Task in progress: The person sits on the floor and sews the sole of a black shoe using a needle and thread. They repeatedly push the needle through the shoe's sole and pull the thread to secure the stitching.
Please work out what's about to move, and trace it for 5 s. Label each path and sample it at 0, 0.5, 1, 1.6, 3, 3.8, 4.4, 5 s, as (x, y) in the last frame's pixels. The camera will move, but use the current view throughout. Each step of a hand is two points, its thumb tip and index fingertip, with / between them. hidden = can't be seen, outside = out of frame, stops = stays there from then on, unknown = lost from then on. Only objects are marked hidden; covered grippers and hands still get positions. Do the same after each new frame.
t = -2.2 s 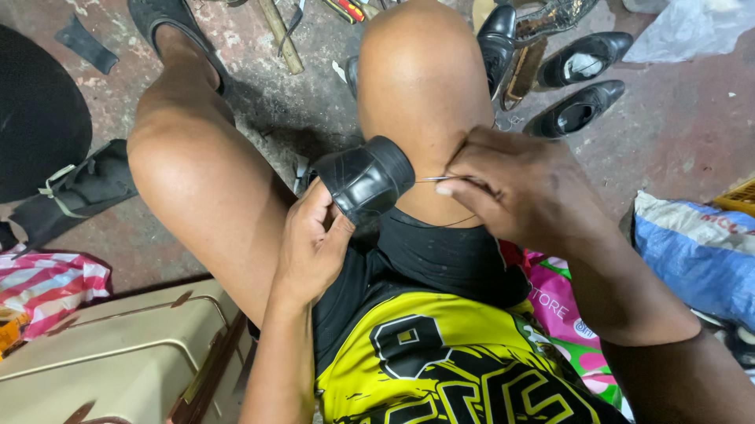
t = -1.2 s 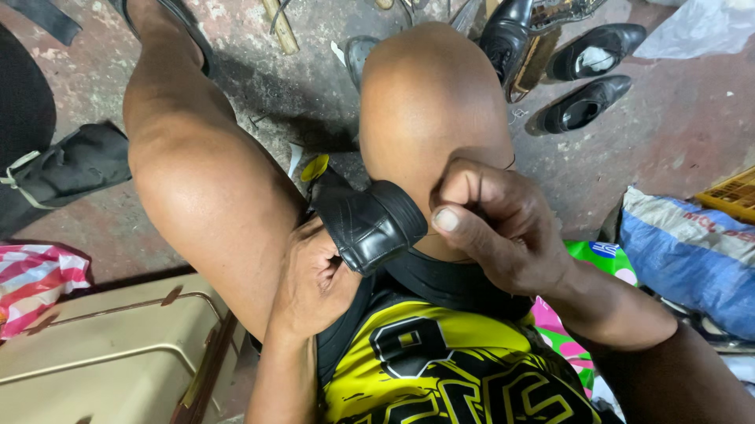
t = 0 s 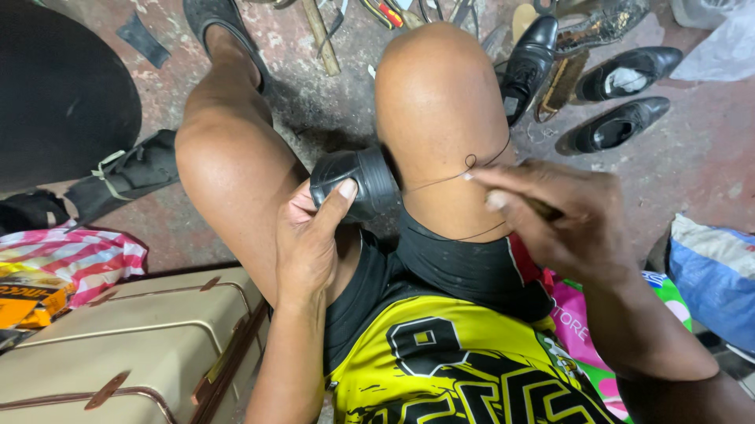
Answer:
black leather shoe: (354, 183) (356, 181) (354, 180) (351, 176) (345, 186) (341, 181) (357, 176) (402, 163)
stitching awl with wooden handle: (531, 204) (427, 207) (412, 208) (412, 198) (412, 208) (396, 204) (462, 190) (529, 185)
black thread: (470, 167) (476, 165) (469, 159) (460, 158) (440, 162) (435, 158) (381, 202) (489, 203)
left hand: (348, 188)/(356, 174) (361, 200)/(368, 188) (358, 197)/(364, 184) (367, 194)/(370, 185) (377, 221)/(370, 201) (374, 214)/(367, 194) (316, 217)/(326, 220) (409, 204)/(409, 183)
right hand: (498, 193)/(484, 171) (439, 218)/(415, 195) (433, 220)/(406, 198) (436, 223)/(411, 191) (435, 216)/(413, 199) (398, 203)/(406, 191) (430, 195)/(441, 178) (498, 186)/(505, 180)

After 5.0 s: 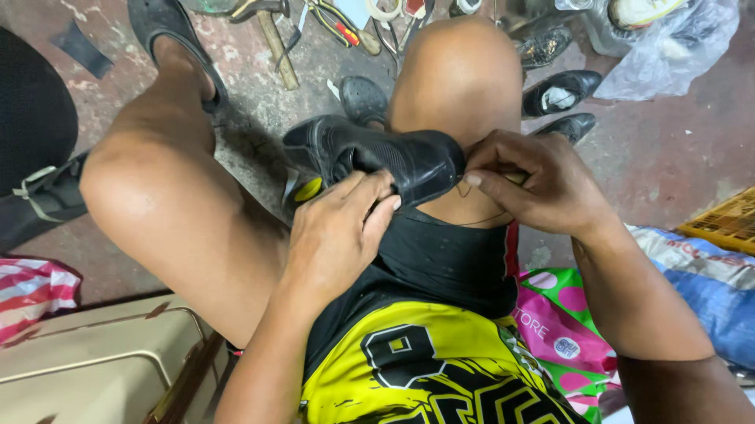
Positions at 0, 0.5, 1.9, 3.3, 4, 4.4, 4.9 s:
black leather shoe: (380, 159) (372, 166) (350, 181) (334, 172) (328, 161) (345, 181) (347, 193)
stitching awl with wooden handle: (501, 177) (483, 181) (411, 193) (398, 236) (413, 222) (412, 215) (412, 206)
black thread: (466, 194) (447, 194) (446, 149) (437, 155) (387, 224) (418, 159) (424, 165)
left hand: (389, 198)/(387, 177) (328, 183)/(349, 186) (351, 209)/(353, 217) (359, 215)/(354, 211) (408, 234)/(348, 153) (409, 247)/(324, 156) (409, 240)/(325, 146)
right hand: (473, 179)/(479, 173) (449, 180)/(462, 174) (413, 199)/(424, 186) (404, 269)/(396, 212) (388, 237)/(388, 211) (533, 88)/(535, 82) (443, 207)/(420, 189)

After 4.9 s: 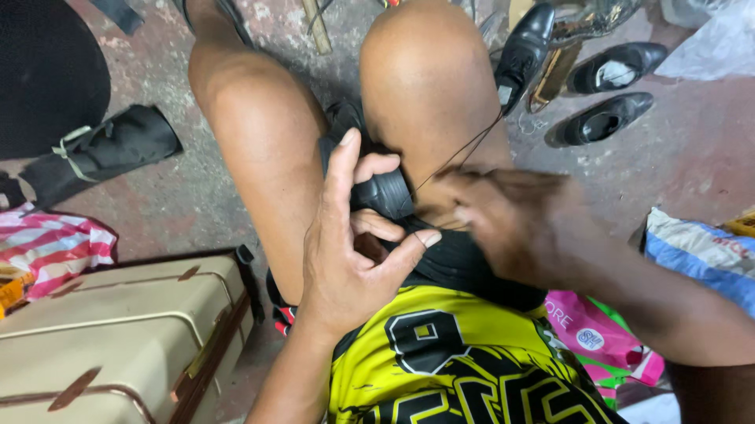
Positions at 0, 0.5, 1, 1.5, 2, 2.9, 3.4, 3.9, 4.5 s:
black leather shoe: (368, 183) (379, 163) (405, 161) (428, 156) (402, 167) (382, 178) (379, 178) (372, 188) (376, 179)
stitching awl with wooden handle: (437, 201) (437, 191) (507, 177) (553, 164) (486, 184) (470, 184) (518, 160) (464, 170) (497, 168)
black thread: (454, 157) (477, 136) (401, 185) (433, 181) (506, 138) (509, 130) (483, 187) (497, 128) (474, 179)
left hand: (431, 236)/(348, 130) (361, 205)/(349, 179) (347, 192)/(301, 231) (296, 174)/(309, 166) (381, 185)/(366, 191) (378, 200)/(378, 172) (378, 206)/(392, 186) (377, 213)/(382, 204) (345, 240)/(374, 184)
right hand: (470, 202)/(447, 182) (414, 235)/(408, 155) (453, 198)/(458, 141) (498, 185)/(509, 130) (433, 210)/(433, 129) (446, 197)/(466, 191) (496, 176)/(495, 194) (436, 183)/(453, 203) (482, 149)/(485, 177)

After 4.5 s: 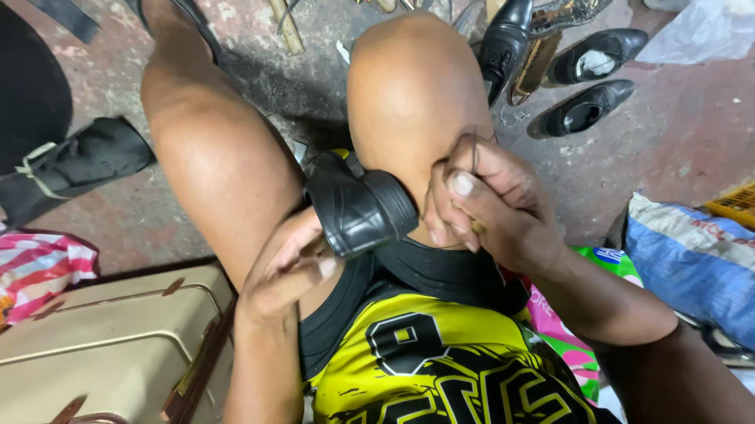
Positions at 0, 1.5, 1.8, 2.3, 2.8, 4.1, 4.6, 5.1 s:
black leather shoe: (357, 208) (332, 198) (330, 186) (335, 184) (327, 181) (321, 193) (328, 187) (375, 159)
stitching awl with wooden handle: (475, 194) (396, 233) (395, 226) (397, 215) (391, 208) (382, 225) (427, 217) (509, 199)
black thread: (454, 206) (459, 177) (455, 171) (447, 171) (435, 168) (429, 169) (451, 161) (463, 203)
left hand: (331, 272)/(356, 214) (343, 225)/(351, 216) (348, 221)/(352, 215) (353, 214)/(353, 202) (362, 225)/(354, 206) (364, 236)/(352, 217) (332, 241)/(323, 227) (291, 229)/(305, 206)
right hand: (459, 176)/(464, 203) (425, 241)/(398, 227) (420, 236)/(396, 217) (435, 243)/(401, 213) (416, 226)/(397, 206) (383, 227)/(397, 221) (404, 217)/(411, 206) (474, 197)/(484, 190)

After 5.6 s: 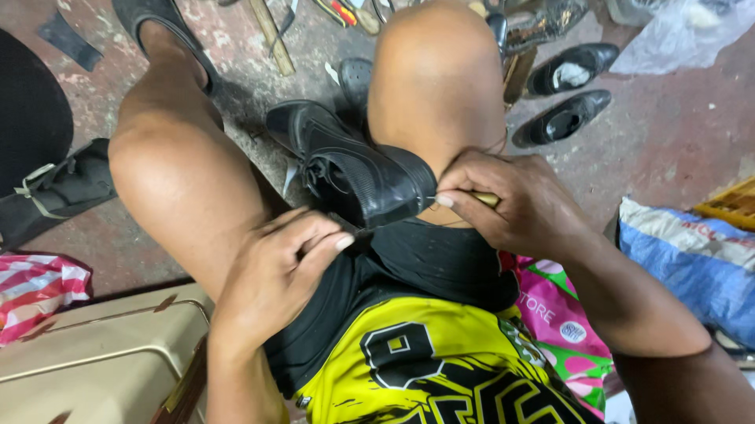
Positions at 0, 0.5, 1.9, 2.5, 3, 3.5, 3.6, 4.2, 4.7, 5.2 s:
black leather shoe: (354, 171) (359, 192) (344, 197) (332, 198) (318, 182) (318, 182) (318, 182) (311, 178) (333, 197) (355, 194)
stitching awl with wooden handle: (474, 198) (463, 209) (407, 211) (494, 190) (405, 233) (438, 227) (453, 224) hidden hidden (434, 207)
black thread: (395, 210) (479, 158) (442, 155) (429, 180) (426, 177) (439, 166) (441, 161) (406, 175) (415, 164) (439, 142)
left hand: (339, 240)/(334, 239) (348, 213)/(363, 218) (361, 229)/(375, 219) (299, 230)/(303, 211) (378, 242)/(375, 237) (297, 255)/(301, 221) (344, 253)/(340, 212) (412, 269)/(335, 185) (415, 264)/(323, 169) (342, 228)/(336, 201)
right hand: (442, 201)/(451, 193) (438, 214)/(440, 207) (414, 215)/(428, 204) (447, 194)/(495, 183) (421, 241)/(438, 215) (416, 243)/(417, 230) (429, 247)/(424, 238) (501, 116)/(503, 84) (432, 237)/(404, 215) (398, 244)/(386, 173)

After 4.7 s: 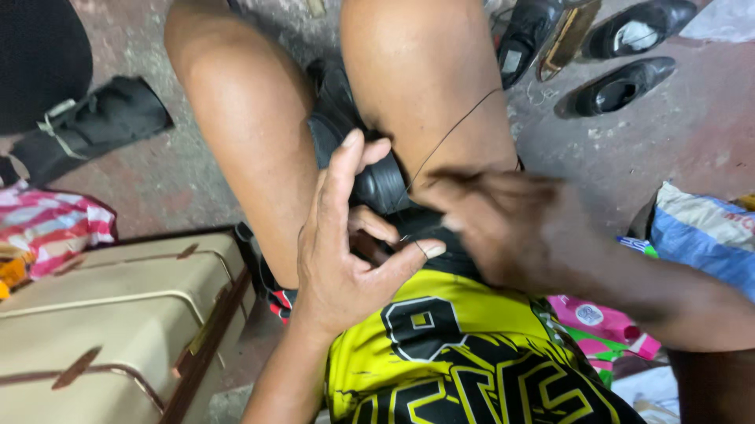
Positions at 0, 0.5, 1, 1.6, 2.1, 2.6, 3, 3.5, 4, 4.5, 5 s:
black leather shoe: (360, 165) (381, 164) (381, 178) (382, 178) (381, 183) (371, 181) (365, 181) (370, 183) (350, 177) (342, 193) (338, 172)
stitching awl with wooden handle: hidden (463, 185) (480, 189) (500, 177) (480, 185) (452, 185) (465, 196) (470, 182) (427, 170) (391, 152) (433, 150)
black thread: (448, 135) (477, 113) (465, 109) (303, 208) (474, 110) (463, 111) (463, 107) (484, 119) (465, 103) (449, 107) (472, 120)
left hand: (435, 244)/(348, 132) (359, 198)/(355, 169) (378, 220)/(370, 216) (186, 243)/(190, 272) (375, 210)/(370, 204) (360, 194)/(355, 205) (357, 198)/(330, 221) (367, 208)/(365, 179) (374, 197)/(369, 192) (362, 216)/(348, 225) (345, 207)/(359, 188)
right hand: (456, 218)/(429, 191) (419, 221)/(416, 143) (435, 222)/(423, 160) (446, 208)/(445, 148) (433, 216)/(422, 156) (410, 221)/(403, 132) (420, 240)/(420, 131) (440, 199)/(446, 183) (388, 177)/(409, 186) (352, 153)/(387, 169) (401, 148)/(406, 173)

